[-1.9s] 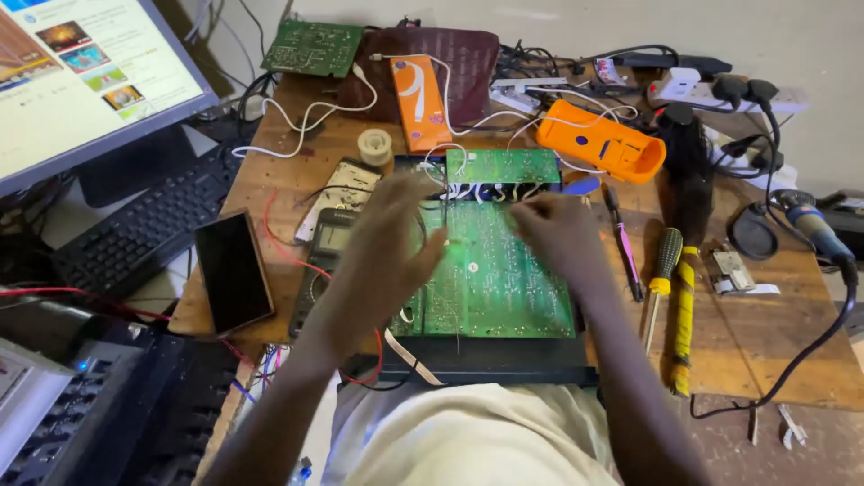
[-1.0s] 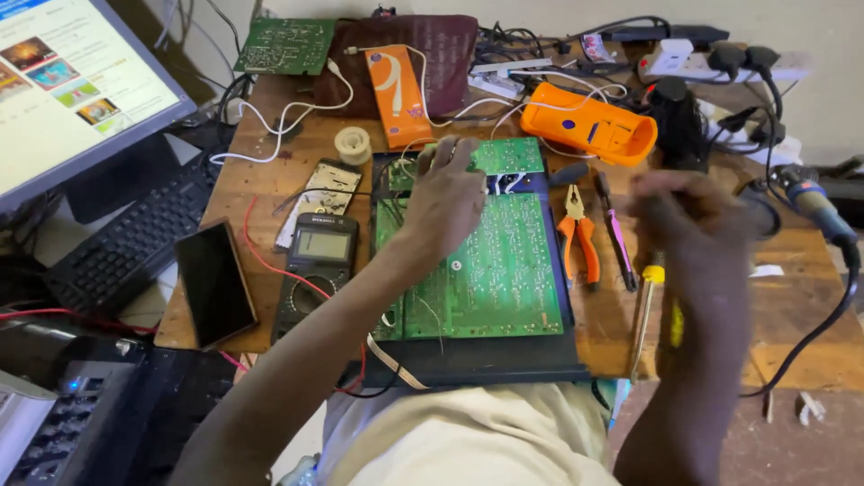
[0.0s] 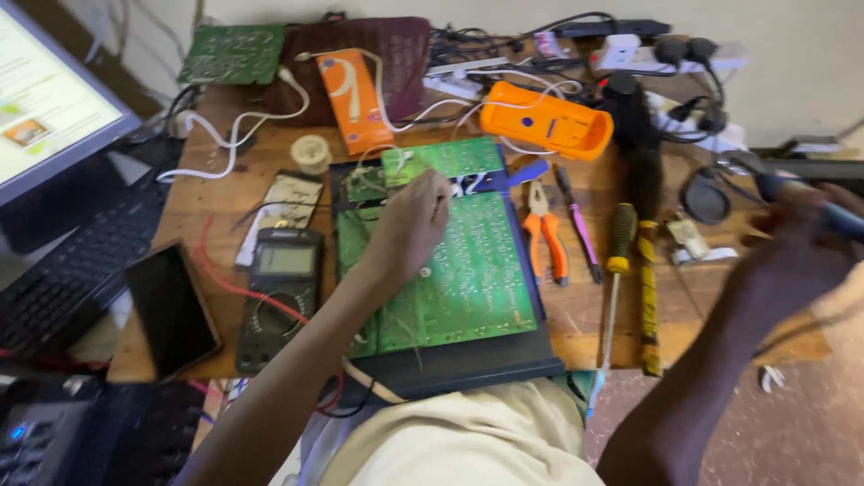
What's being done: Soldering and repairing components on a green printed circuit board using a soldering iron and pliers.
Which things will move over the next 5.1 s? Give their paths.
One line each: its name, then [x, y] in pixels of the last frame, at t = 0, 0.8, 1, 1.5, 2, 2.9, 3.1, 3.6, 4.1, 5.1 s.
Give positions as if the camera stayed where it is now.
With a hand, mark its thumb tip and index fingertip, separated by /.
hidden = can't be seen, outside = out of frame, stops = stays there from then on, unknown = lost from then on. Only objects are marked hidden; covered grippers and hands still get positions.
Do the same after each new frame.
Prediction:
blue and grey soldering iron: [799, 197] [534, 192] [530, 197] [522, 201] stops
left hand: [445, 195]/[442, 211] [442, 180]/[445, 177] [437, 178]/[441, 175] [433, 178]/[440, 176] [431, 173]/[436, 173] [430, 177]/[438, 177] [430, 180]/[437, 180] stops
right hand: [816, 191]/[814, 192] [570, 192]/[553, 183] [564, 199]/[553, 188] [552, 204]/[544, 191] stops

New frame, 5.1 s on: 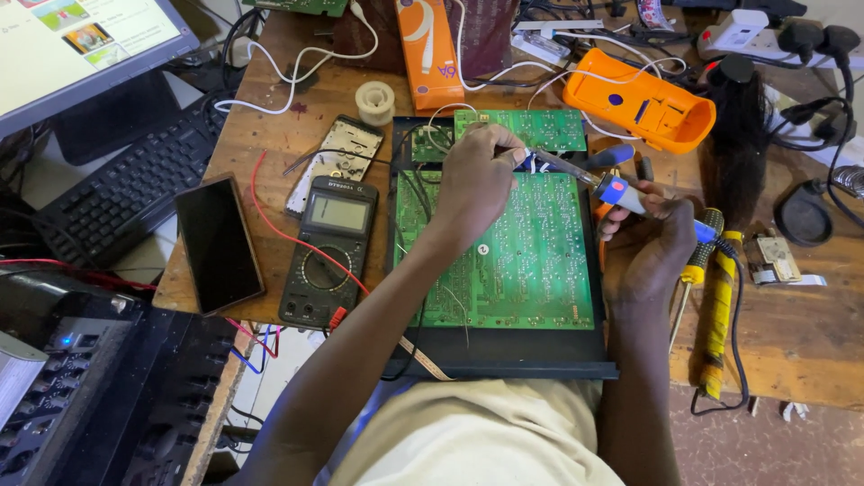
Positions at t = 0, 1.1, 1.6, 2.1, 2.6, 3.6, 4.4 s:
left hand: [519, 154]/[524, 156] [515, 152]/[522, 154] [515, 152]/[519, 153] [518, 154]/[524, 154] [518, 154]/[524, 154] [506, 167]/[527, 166] [506, 170]/[529, 165]
right hand: [650, 207]/[640, 185] [653, 206]/[644, 184] [655, 207]/[643, 185] [654, 207]/[644, 185] [654, 208]/[644, 186] [661, 207]/[652, 196] [667, 206]/[656, 196]

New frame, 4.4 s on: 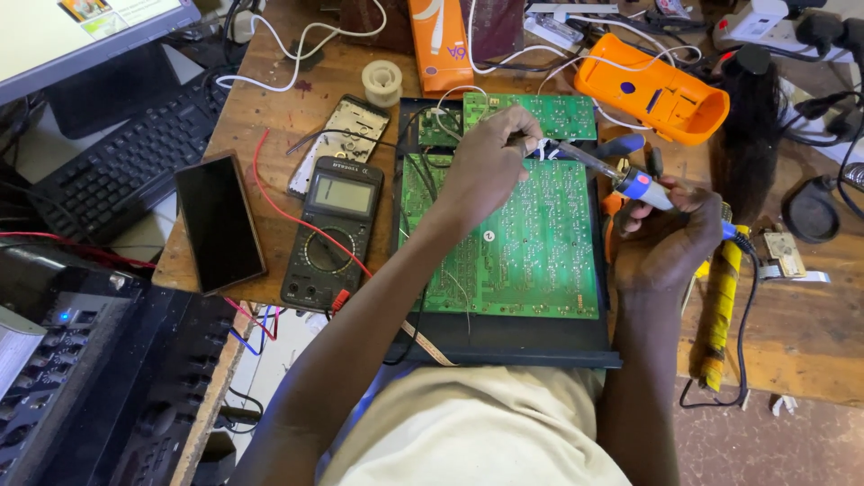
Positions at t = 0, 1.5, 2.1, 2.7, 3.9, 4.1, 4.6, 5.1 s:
blue and grey soldering iron: [649, 190] [747, 234] [707, 219] [711, 220] [648, 198] [648, 197] [658, 198] [648, 197]
left hand: [516, 155]/[539, 150] [541, 155]/[543, 151] [538, 160]/[537, 156] [539, 159]/[540, 154] [533, 148]/[540, 150] stops
right hand: [678, 196]/[668, 186] [759, 237]/[755, 217] [712, 213]/[707, 205] [742, 216]/[710, 195] [672, 202]/[655, 181] [673, 201]/[654, 181] [685, 205]/[668, 187] [678, 205]/[656, 185]

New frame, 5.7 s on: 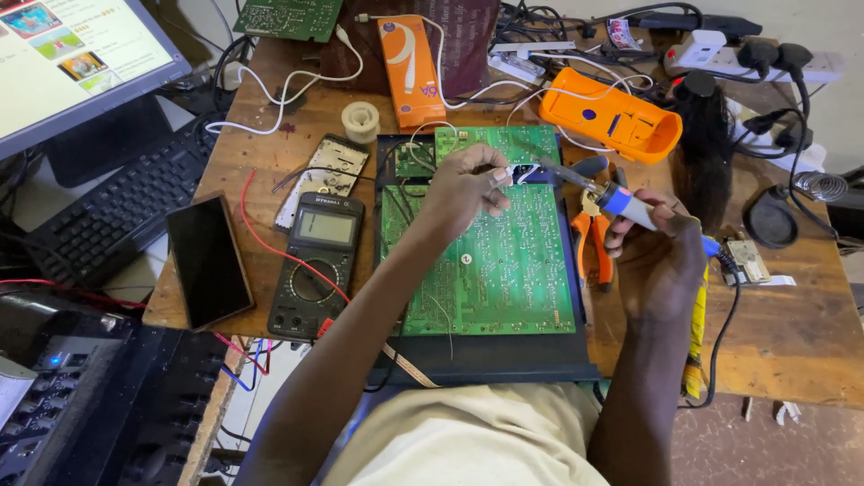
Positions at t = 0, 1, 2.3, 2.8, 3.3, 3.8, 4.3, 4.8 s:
blue and grey soldering iron: [632, 209] [642, 193] [667, 204] [617, 202] [607, 205] stops
left hand: [503, 170]/[508, 175] [509, 170]/[509, 167] [504, 170]/[508, 174] [503, 167]/[506, 165] stops
right hand: [660, 215]/[637, 201] [659, 184]/[662, 193] [701, 202]/[674, 218] [646, 200]/[624, 192] [631, 206]/[611, 195] [622, 205]/[602, 194] [619, 208]/[600, 195] [626, 206]/[607, 196]

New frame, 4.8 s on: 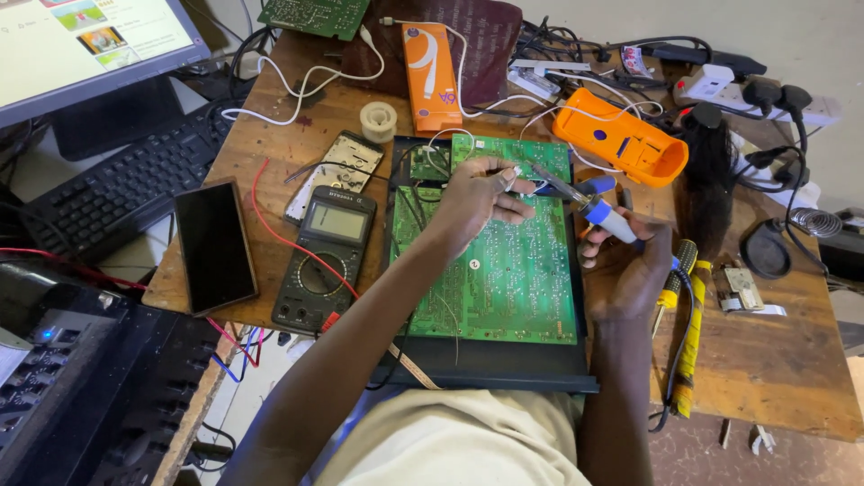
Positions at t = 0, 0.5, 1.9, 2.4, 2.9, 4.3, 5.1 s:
blue and grey soldering iron: [612, 220] [606, 220] [606, 223] [611, 223] [684, 215] outside [858, 247]
small silver-white connector: [513, 171] [516, 174] [515, 179] [513, 178] [515, 173] [536, 196] [529, 193]
left hand: [511, 171]/[518, 170] [512, 172]/[517, 170] [513, 175]/[517, 174] [511, 176]/[517, 175] [513, 171]/[518, 172] [529, 196]/[540, 188] [525, 199]/[535, 144]
right hand: [636, 225]/[618, 214] [629, 224]/[610, 214] [631, 225]/[611, 214] [642, 227]/[620, 215] [717, 230]/[701, 219] [855, 243]/[863, 239] [623, 215]/[620, 212]

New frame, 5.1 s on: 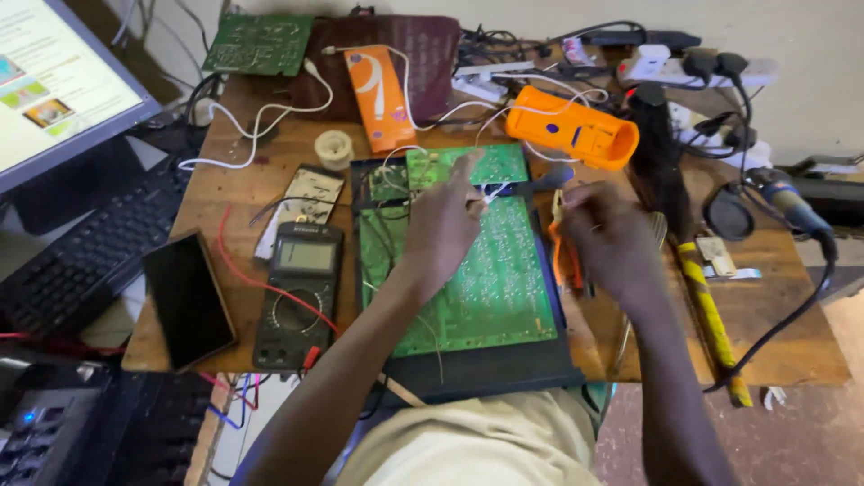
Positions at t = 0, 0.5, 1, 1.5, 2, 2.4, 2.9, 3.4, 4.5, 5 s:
pink and black tweezers: [583, 236] [521, 232] [525, 223] [516, 227] [517, 225] [515, 226] [604, 230] [593, 250] stops
small silver-white connector: [483, 201] [485, 202] [485, 197] [485, 197] [485, 197] [482, 196] [471, 192] [466, 201] [465, 195] [462, 187]
left hand: [481, 208]/[481, 153] [480, 210]/[474, 144] [481, 207]/[476, 153] [477, 204]/[477, 158] [482, 202]/[488, 190] [478, 201]/[487, 193] [472, 196]/[466, 188] [467, 203]/[465, 202] [454, 189]/[461, 139] [456, 190]/[452, 168]
right hand: [576, 210]/[572, 207] [512, 238]/[514, 235] [525, 229]/[523, 225] [519, 229]/[513, 229] [524, 228]/[518, 231] [519, 230]/[513, 234] [602, 231]/[612, 229] [473, 222]/[468, 213] [471, 210]/[459, 211] [462, 201]/[457, 216]

